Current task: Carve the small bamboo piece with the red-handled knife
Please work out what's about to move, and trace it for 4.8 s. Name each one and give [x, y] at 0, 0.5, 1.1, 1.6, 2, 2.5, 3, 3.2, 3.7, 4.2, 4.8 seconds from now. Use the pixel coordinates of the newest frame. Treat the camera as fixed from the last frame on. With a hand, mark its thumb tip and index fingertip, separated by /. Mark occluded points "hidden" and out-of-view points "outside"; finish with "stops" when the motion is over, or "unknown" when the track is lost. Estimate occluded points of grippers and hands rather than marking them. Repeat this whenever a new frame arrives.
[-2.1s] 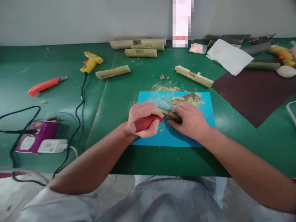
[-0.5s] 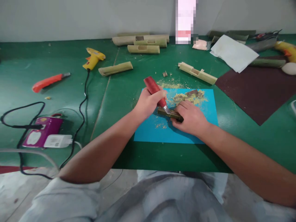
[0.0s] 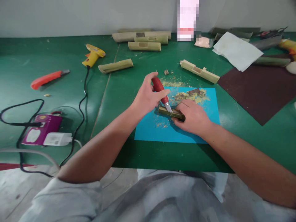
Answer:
red-handled carving knife: [161, 92] [157, 93] [147, 95] [150, 98] [150, 99] [147, 96] [157, 100] [156, 100] [156, 101] [157, 101] [161, 103]
small green bamboo tube: [172, 114] [171, 112] [178, 101] [174, 106] [176, 107] [176, 108] [175, 98] [176, 98] [174, 98] [171, 98] [174, 99]
right hand: [174, 116]/[176, 116] [174, 115]/[173, 110] [180, 106]/[177, 97] [172, 111]/[167, 109] [173, 110]/[169, 109] [176, 103]/[168, 101] [179, 102]/[172, 92] [179, 101]/[171, 92] [178, 102]/[170, 91] [176, 100]/[169, 91] [180, 98]/[170, 93]

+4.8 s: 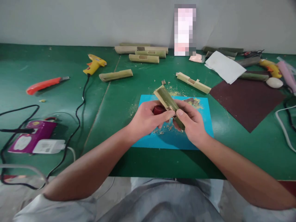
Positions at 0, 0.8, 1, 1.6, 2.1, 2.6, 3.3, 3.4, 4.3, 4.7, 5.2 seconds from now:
red-handled carving knife: [158, 112] [159, 110] [159, 111] [158, 111] [159, 112] [156, 111] [141, 104] [141, 103] [157, 110] stops
small green bamboo tube: [170, 108] [171, 104] [171, 104] [173, 104] [176, 103] [180, 102] [182, 102] [182, 103] [187, 110] [185, 112] [184, 113]
small rectangular bamboo chip: hidden hidden hidden hidden [173, 110] [172, 106] [163, 102] stops
left hand: [181, 113]/[169, 115] [174, 110]/[169, 115] [174, 110]/[169, 113] [174, 108]/[169, 112] [176, 108]/[169, 113] [172, 100]/[166, 109] [120, 71]/[140, 83] [119, 73]/[137, 84] [149, 97]/[147, 101] [156, 99]/[151, 103] [162, 105]/[154, 106]
right hand: [175, 108]/[167, 102] [174, 108]/[168, 99] [175, 107]/[168, 99] [179, 102]/[169, 101] [182, 100]/[173, 105] [183, 96]/[176, 106] [183, 105]/[179, 99] [182, 106]/[179, 98] [195, 97]/[188, 93] [186, 97]/[182, 95] [183, 93]/[175, 93]

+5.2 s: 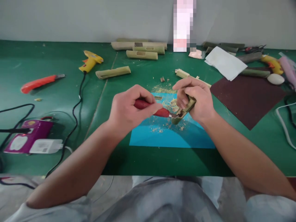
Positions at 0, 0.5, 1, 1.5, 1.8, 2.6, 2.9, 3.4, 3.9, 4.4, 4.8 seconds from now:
red-handled carving knife: [154, 109] [156, 123] [156, 130] [154, 131] [155, 132] [164, 141] [165, 141] [162, 135] [159, 135] [156, 136] [156, 135]
small green bamboo tube: [184, 110] [183, 113] [179, 119] [180, 118] [180, 119] [178, 120] [177, 120] [178, 120] [178, 120] [177, 122] [178, 126]
left hand: [161, 103]/[152, 104] [161, 124]/[168, 122] [160, 132]/[169, 129] [156, 135]/[168, 127] [157, 134]/[168, 128] [169, 143]/[174, 127] [172, 143]/[173, 126] [169, 140]/[170, 124] [164, 143]/[169, 124] [159, 146]/[164, 126] [160, 140]/[163, 127]
right hand: [182, 90]/[174, 90] [169, 91]/[168, 101] [154, 106]/[156, 113] [155, 103]/[177, 117] [154, 99]/[176, 118] [166, 80]/[175, 119] [171, 81]/[174, 116] [170, 82]/[174, 113] [175, 80]/[174, 114] [170, 86]/[171, 116] [161, 93]/[171, 116]

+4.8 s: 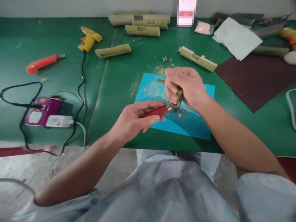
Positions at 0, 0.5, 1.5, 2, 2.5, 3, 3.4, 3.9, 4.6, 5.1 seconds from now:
red-handled carving knife: [157, 112] [160, 113] [148, 65] [154, 72] [160, 83] [162, 90] [160, 90] [168, 101] [171, 102] [173, 98]
small green bamboo tube: [178, 99] [182, 97] [177, 81] [167, 95] [192, 79] [191, 82] [194, 81] [193, 88] [188, 87] [188, 88]
left hand: [161, 116]/[164, 105] [165, 117]/[166, 106] [162, 78]/[161, 66] [165, 84]/[164, 74] [166, 89]/[165, 80] [160, 95]/[166, 90] [159, 93]/[165, 86] [167, 103]/[175, 96] [170, 110]/[180, 97] [173, 104]/[181, 95]
right hand: [162, 57]/[172, 91] [189, 28]/[182, 88] [207, 35]/[194, 56] [162, 88]/[169, 74] [189, 70]/[194, 56] [186, 63]/[183, 64] [202, 44]/[192, 57] [196, 62]/[201, 48] [192, 45]/[184, 71] [204, 27]/[191, 70]

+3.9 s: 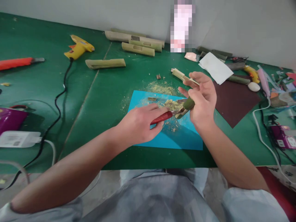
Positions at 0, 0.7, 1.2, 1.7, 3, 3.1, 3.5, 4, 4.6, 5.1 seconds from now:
red-handled carving knife: [161, 118] [164, 118] [166, 114] [167, 115] [165, 113] [165, 112] [167, 113] [166, 112] [167, 113] [165, 110]
small green bamboo tube: [185, 108] [182, 108] [182, 109] [186, 109] [190, 104] stops
left hand: [161, 120]/[169, 113] [163, 125]/[173, 113] [166, 120]/[173, 111] [167, 118]/[173, 111] [165, 113]/[173, 110] [165, 112]/[173, 109] [167, 114]/[175, 111] [166, 109]/[172, 109] [169, 111]/[173, 109] [164, 104]/[167, 107]
right hand: [188, 88]/[192, 77] [187, 78]/[179, 95] [196, 68]/[184, 93] [206, 69]/[186, 95] [214, 67]/[192, 83] [216, 65]/[192, 83] [210, 66]/[188, 85] [217, 64]/[193, 83] [211, 66]/[186, 86] [216, 66]/[192, 86]

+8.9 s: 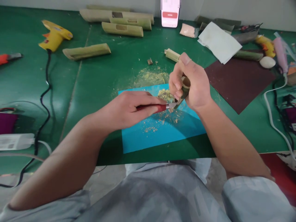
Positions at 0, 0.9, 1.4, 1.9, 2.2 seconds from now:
right hand: [175, 39]/[180, 88] [186, 39]/[181, 87] [177, 43]/[178, 94] [173, 49]/[179, 97] [169, 46]/[177, 96]

